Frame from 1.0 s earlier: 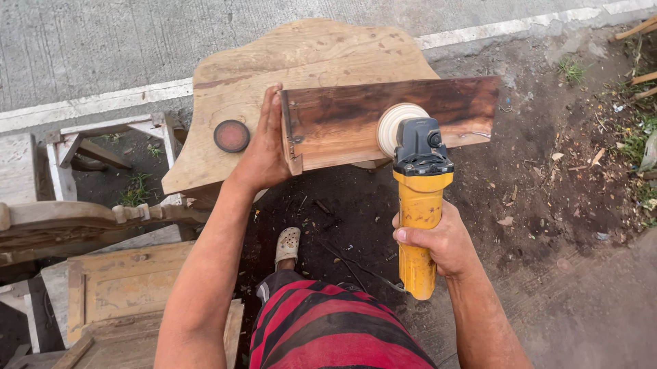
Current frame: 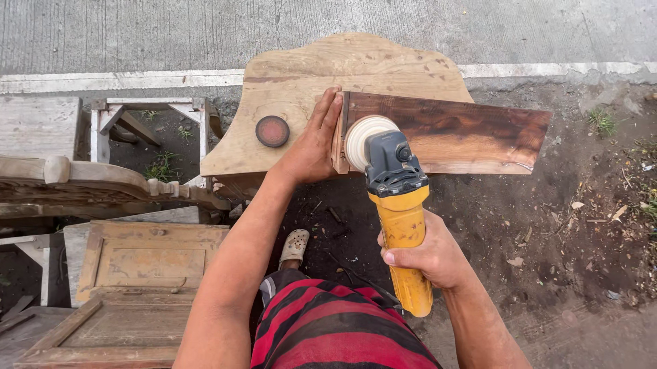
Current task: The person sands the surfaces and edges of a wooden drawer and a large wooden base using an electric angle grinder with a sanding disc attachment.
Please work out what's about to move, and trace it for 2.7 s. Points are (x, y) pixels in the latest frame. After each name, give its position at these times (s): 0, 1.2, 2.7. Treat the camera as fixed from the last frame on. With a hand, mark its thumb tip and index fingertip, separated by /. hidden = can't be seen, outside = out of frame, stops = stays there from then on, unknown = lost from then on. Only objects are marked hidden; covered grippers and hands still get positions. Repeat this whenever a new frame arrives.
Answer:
yellow angle grinder with sanding disc: (398, 207) (525, 216) (461, 200)
right hand: (387, 257)/(386, 229) (499, 242)/(495, 225) (439, 231)/(440, 214)

